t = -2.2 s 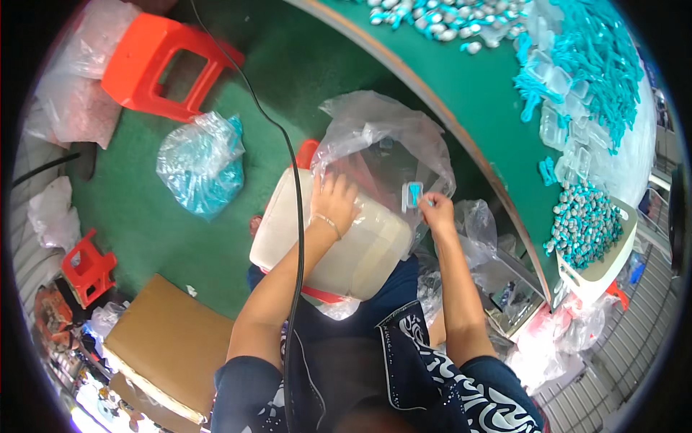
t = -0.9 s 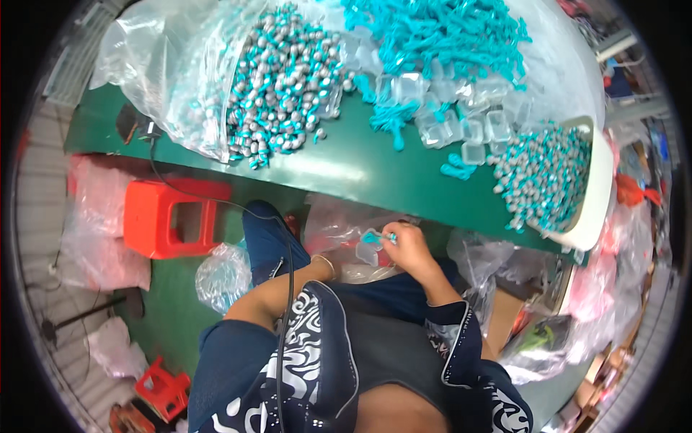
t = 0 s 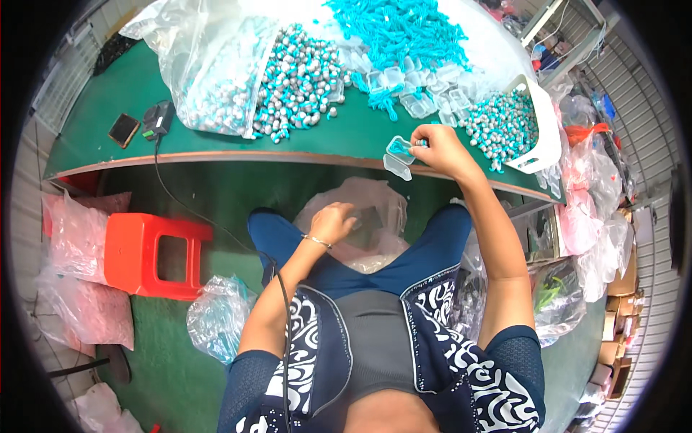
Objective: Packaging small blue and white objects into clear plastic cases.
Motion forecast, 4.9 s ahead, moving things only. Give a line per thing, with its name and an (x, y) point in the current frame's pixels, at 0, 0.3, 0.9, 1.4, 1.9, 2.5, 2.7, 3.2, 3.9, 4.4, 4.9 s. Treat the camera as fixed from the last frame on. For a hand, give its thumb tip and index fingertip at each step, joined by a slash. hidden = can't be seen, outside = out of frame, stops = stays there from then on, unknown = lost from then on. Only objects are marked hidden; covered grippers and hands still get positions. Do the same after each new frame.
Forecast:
clear hinged case with blue cord: (399, 154) (397, 140) (402, 134) (407, 140) (406, 135) stops
gray and blue earplug: hidden hidden hidden hidden (421, 146) (412, 142) (406, 142) (395, 143) (380, 145) hidden hidden
gray and blue earplug: hidden hidden hidden hidden (432, 145) (431, 143) (428, 143) (432, 149) (421, 144) (431, 148) (412, 144)
left hand: (355, 220)/(352, 206) (393, 165)/(389, 128) (400, 149)/(392, 116) (393, 147)/(402, 115) (392, 134)/(413, 119) (408, 149)/(407, 132) (403, 148)/(405, 136) (372, 151)/(377, 142) (378, 152)/(375, 148) (402, 152)/(400, 145) (404, 146)/(401, 144)
right hand: (412, 150)/(414, 144) (406, 134)/(405, 129) (405, 145)/(415, 151) (412, 148)/(415, 154) (424, 150)/(422, 138) (422, 146)/(419, 139) (418, 149)/(415, 139) (431, 158)/(426, 141) (423, 152)/(424, 138) (434, 154)/(435, 148) (416, 146)/(416, 141)

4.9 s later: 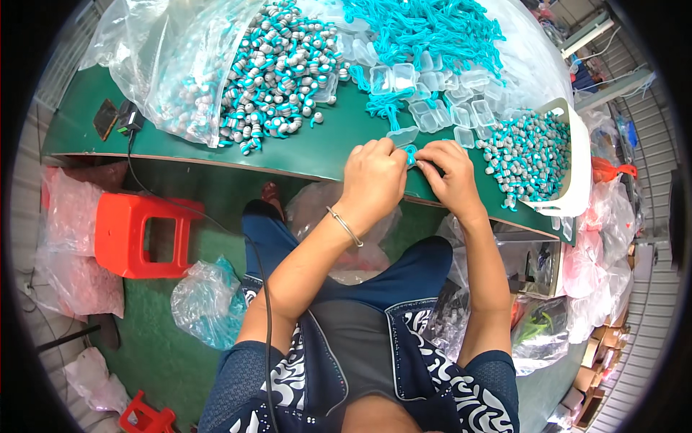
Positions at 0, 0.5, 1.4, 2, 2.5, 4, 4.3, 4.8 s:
left hand: (403, 165)/(400, 161) (403, 164)/(398, 162) (397, 176)/(398, 167) (390, 187)/(394, 167) (397, 172)/(397, 152) (390, 169)/(388, 161) (387, 163)/(387, 156) (379, 159)/(380, 155)
right hand: (419, 165)/(420, 158) (419, 160)/(417, 156) (416, 162)/(410, 145) (411, 166)/(408, 149) (409, 170)/(407, 150) (362, 264)/(363, 262) (356, 246)/(355, 243) (429, 135)/(436, 123)

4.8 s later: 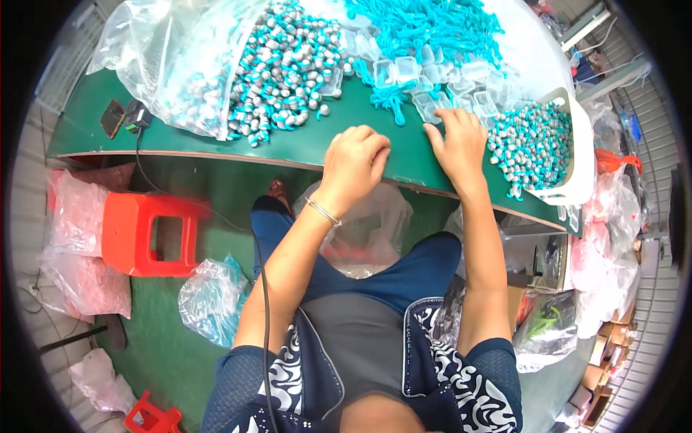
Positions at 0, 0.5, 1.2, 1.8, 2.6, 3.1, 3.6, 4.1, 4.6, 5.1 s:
clear hinged plastic case: (431, 107) (436, 117) (419, 150) (413, 153) stops
coiled blue cord: hidden hidden hidden (450, 144) (408, 147) (406, 150) (412, 156) stops
gray and blue earplug: (323, 110) (328, 111) hidden hidden hidden hidden hidden (376, 126) (383, 134) (379, 137)
left hand: (384, 151)/(385, 146) (326, 124)/(322, 106) (351, 128)/(355, 110) (342, 119)/(346, 109) (398, 160)/(399, 127) (404, 168)/(403, 140) (402, 161)/(398, 136) (372, 132)/(368, 126) (376, 138)/(379, 126) (374, 145)/(371, 135)
right hand: (432, 127)/(439, 115) (447, 123)/(447, 109) (443, 127)/(441, 122) (458, 153)/(460, 146) (421, 155)/(421, 147) (418, 155)/(416, 149) (437, 164)/(435, 153) (480, 167)/(478, 159) (485, 143)/(489, 134) (477, 154)/(482, 144)

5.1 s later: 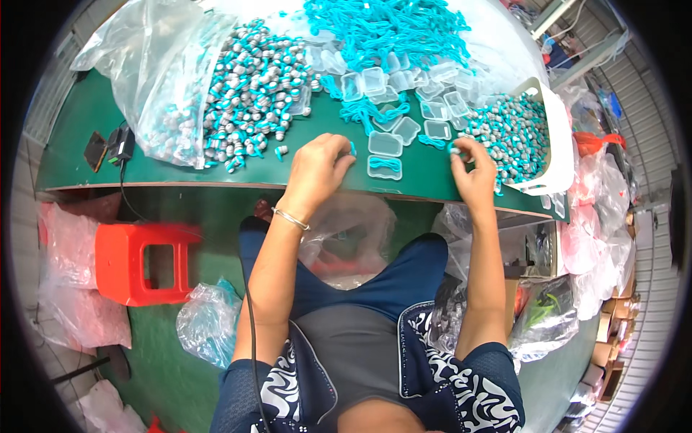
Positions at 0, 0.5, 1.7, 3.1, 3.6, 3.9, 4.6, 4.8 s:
clear hinged plastic case: (385, 162) (385, 162) (389, 164) (357, 263) hidden hidden hidden hidden
gray and blue earplug: (353, 149) (367, 166) (379, 170) hidden hidden hidden hidden hidden
gray and blue earplug: (454, 149) (435, 164) (394, 170) hidden hidden hidden hidden hidden
left hand: (350, 157)/(346, 148) (366, 170)/(362, 162) (377, 178)/(378, 147) (380, 173)/(378, 165) stops
right hand: (454, 155)/(457, 144) (436, 172)/(438, 164) (401, 152)/(402, 138) (362, 268)/(358, 260) (369, 275)/(362, 269) (372, 274)/(367, 268) (376, 271)/(379, 271) (364, 261)/(363, 259)

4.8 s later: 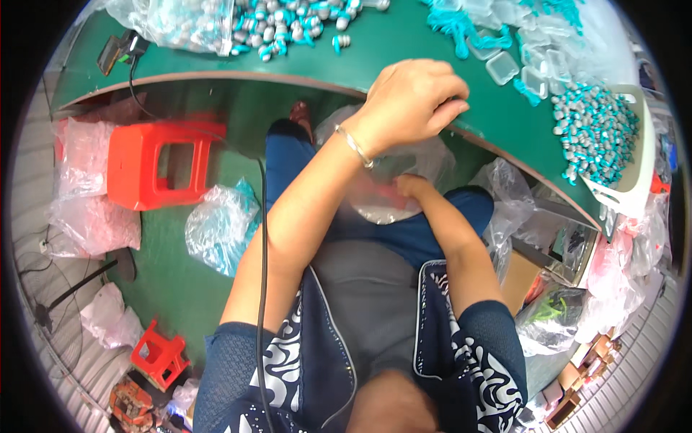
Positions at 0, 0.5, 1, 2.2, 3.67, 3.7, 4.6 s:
clear hinged plastic case: (501, 67) (501, 67) (487, 77) (475, 86) stops
coiled blue cord: (527, 92) (527, 92) hidden (481, 85) stops
gray and blue earplug: (341, 42) (341, 42) (344, 44) hidden (405, 64) (397, 61) (406, 64)
left hand: (459, 106)/(457, 98) (422, 69)/(427, 58) (337, 58)/(339, 39) (406, 75)/(406, 52) (400, 71)/(412, 46) (384, 67)/(396, 42) (403, 69)/(406, 56)
right hand: (398, 190)/(398, 188) (505, 116)/(507, 101) (493, 94)/(490, 85) (497, 93)/(495, 87) (552, 119)/(557, 111) (550, 116)/(556, 109) (516, 126)/(520, 122)

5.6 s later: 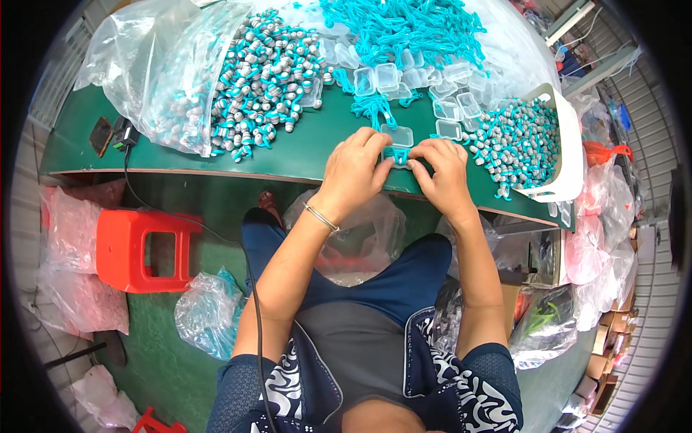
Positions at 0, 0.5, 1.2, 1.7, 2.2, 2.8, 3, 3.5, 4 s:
clear hinged plastic case: (398, 154) (398, 157) (404, 163) (400, 170) (404, 188) (387, 176) (396, 168) (399, 209) (357, 252)
left hand: (390, 160)/(389, 144) (388, 172)/(390, 150) (393, 171)/(394, 151) (394, 176)/(390, 161) (397, 205)/(398, 178) (385, 183)/(382, 168) (392, 181)/(392, 157) (390, 193)/(393, 164) (389, 175)/(390, 163)
right hand: (411, 163)/(413, 158) (410, 142)/(410, 131) (406, 173)/(409, 156) (406, 178)/(409, 161) (407, 200)/(415, 179) (392, 187)/(396, 167) (401, 178)/(405, 158) (403, 221)/(409, 206) (354, 249)/(353, 246)

